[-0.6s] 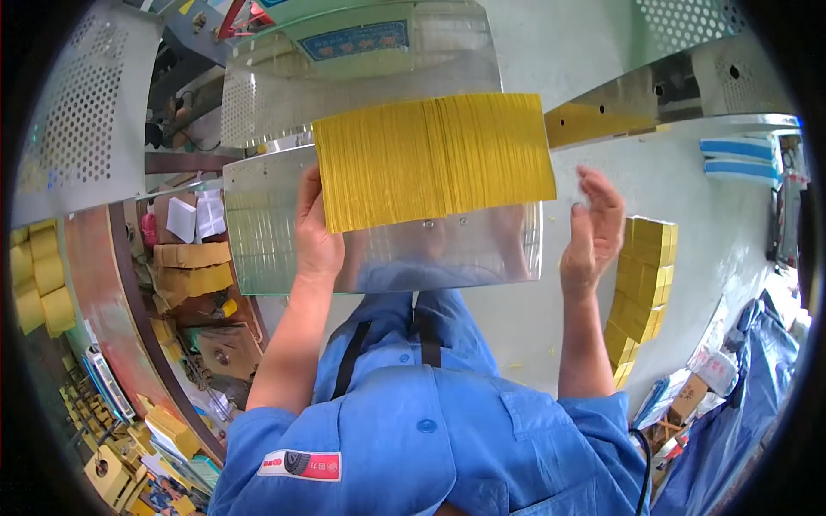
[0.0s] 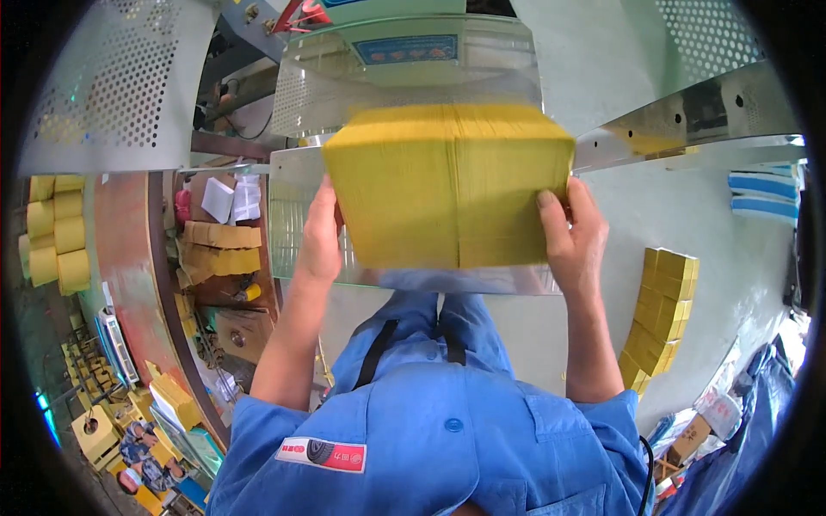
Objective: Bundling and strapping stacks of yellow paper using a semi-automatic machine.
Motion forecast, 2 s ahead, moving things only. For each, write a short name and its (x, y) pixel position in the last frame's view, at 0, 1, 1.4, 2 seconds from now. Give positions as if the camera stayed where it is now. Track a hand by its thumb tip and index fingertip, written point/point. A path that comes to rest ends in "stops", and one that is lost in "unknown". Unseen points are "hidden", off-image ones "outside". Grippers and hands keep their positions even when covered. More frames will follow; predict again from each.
stack of yellow paper: (448, 188) (442, 199) (441, 202) (447, 133)
left hand: (331, 182)/(361, 168) (338, 183)/(373, 174) (346, 189)/(375, 173) (362, 118)/(379, 108)
right hand: (543, 196)/(546, 180) (539, 190)/(524, 176) (541, 188)/(526, 163) (537, 121)/(521, 104)

